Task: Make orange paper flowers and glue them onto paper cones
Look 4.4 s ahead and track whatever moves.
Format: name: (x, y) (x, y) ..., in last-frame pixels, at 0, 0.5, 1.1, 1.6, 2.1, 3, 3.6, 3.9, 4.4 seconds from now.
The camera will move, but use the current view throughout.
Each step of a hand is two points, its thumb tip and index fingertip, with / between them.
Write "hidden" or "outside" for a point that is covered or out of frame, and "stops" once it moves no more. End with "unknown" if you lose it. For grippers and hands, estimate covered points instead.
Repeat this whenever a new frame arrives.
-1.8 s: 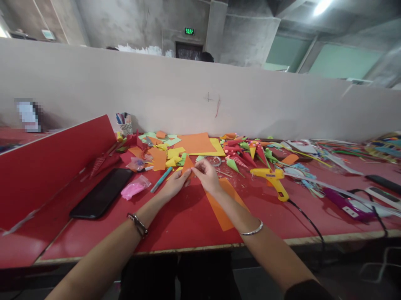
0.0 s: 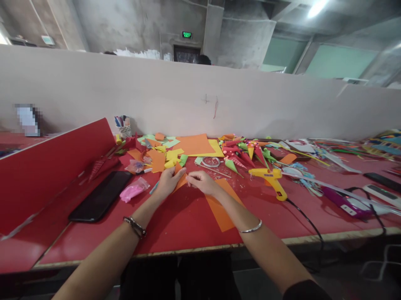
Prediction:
small folded orange paper flower: (180, 177) (179, 182) (179, 180) (186, 184) (187, 185) (189, 177) stops
orange paper sheet: (224, 206) (224, 206) (224, 206) (226, 205) (216, 179) (214, 205) (210, 204) stops
left hand: (186, 169)/(179, 178) (178, 164)/(175, 175) (174, 164)/(177, 168) (188, 180)/(192, 176) (193, 184)/(188, 191) (201, 205)/(206, 190) (211, 212)/(208, 191) (211, 219)/(207, 191) (212, 222)/(207, 190)
right hand: (187, 178)/(191, 187) (187, 178)/(191, 188) (198, 172)/(198, 175) (212, 198)/(209, 173) (222, 170)/(216, 169) (228, 213)/(227, 218) (211, 199)/(216, 202) (210, 198)/(216, 202) (210, 196)/(215, 201)

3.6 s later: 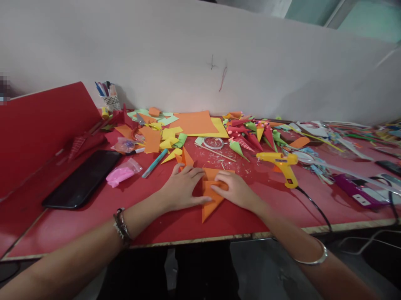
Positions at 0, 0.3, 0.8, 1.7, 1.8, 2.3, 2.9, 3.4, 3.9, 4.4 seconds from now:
left hand: (212, 201)/(209, 176) (212, 208)/(208, 176) (213, 211)/(208, 175) (210, 221)/(215, 194) (210, 219)/(215, 195) (204, 221)/(219, 208) (202, 230)/(217, 213) (189, 245)/(210, 224) (182, 260)/(210, 225) (182, 258)/(209, 224)
right hand: (212, 186)/(217, 189) (211, 184)/(218, 188) (211, 182)/(217, 187) (211, 181)/(216, 187) (211, 181)/(216, 187) (212, 181)/(215, 187) (211, 181)/(216, 188) (211, 181)/(215, 187) (221, 220)/(208, 212) (239, 207)/(227, 193)

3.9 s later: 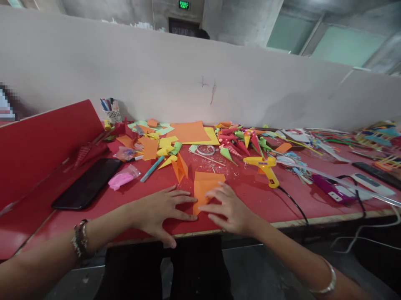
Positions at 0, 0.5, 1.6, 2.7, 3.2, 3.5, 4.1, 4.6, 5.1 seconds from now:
orange paper sheet: (205, 187) (206, 187) (207, 189) (191, 204) (190, 206) (189, 217) (188, 206) (191, 202) (186, 205)
left hand: (174, 248)/(200, 219) (175, 247)/(199, 219) (213, 236)/(213, 203) (179, 219)/(174, 220) (175, 218)/(170, 222) (170, 227)/(177, 226) (172, 217)/(163, 226) (173, 227)/(191, 221) (152, 253)/(173, 229)
right hand: (209, 215)/(199, 209) (226, 205)/(216, 193) (217, 211)/(205, 212) (194, 214)/(198, 213) (195, 211)/(198, 210) (199, 229)/(194, 221) (196, 209)/(201, 214) (196, 210)/(202, 214) (188, 229)/(179, 218)

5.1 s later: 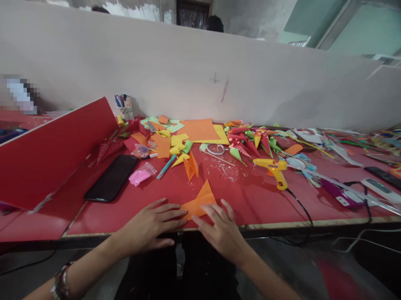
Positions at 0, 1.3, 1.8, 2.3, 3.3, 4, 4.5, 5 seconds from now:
orange paper sheet: (200, 203) (193, 206) (194, 205) (200, 233) (206, 208) (206, 207) (199, 207) (197, 212)
right hand: (203, 224)/(195, 214) (199, 216)/(195, 196) (201, 212)/(197, 203) (209, 201)/(203, 206) (212, 193)/(208, 192) (216, 191)/(210, 188) (213, 210)/(205, 208) (209, 217)/(198, 217)

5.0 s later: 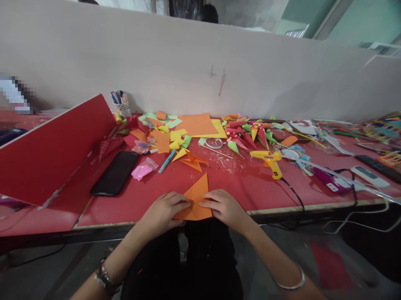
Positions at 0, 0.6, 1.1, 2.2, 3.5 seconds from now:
orange paper sheet: (197, 203) (195, 200) (195, 193) stops
left hand: (182, 218)/(193, 205) (182, 214)/(191, 205) (183, 204)/(187, 204) (177, 201)/(171, 207) (172, 220)/(179, 206)
right hand: (209, 206)/(198, 206) (202, 213)/(195, 204) (200, 206)/(199, 206) (198, 200)/(205, 201) (188, 219)/(184, 205)

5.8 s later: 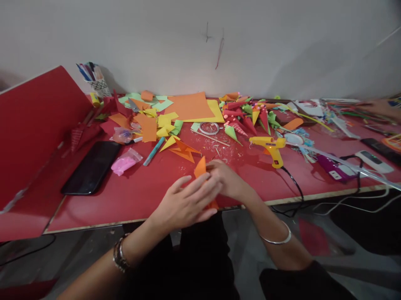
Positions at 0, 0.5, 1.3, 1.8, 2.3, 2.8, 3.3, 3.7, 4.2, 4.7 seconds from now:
orange paper sheet: (202, 170) (206, 188) (206, 190) (203, 193) (203, 194) (194, 193) (184, 194) (174, 182) (179, 198) (181, 197)
orange paper strip: hidden hidden hidden (212, 188) (232, 190) (199, 147) (158, 115) stops
left hand: (209, 204)/(217, 189) (190, 190)/(192, 183) (189, 190)/(193, 179) (190, 191)/(192, 183) (189, 191)/(192, 184) (195, 198)/(184, 176) (176, 198)/(177, 178) (167, 191)/(173, 186) (169, 227)/(178, 193) (169, 211)/(175, 201)

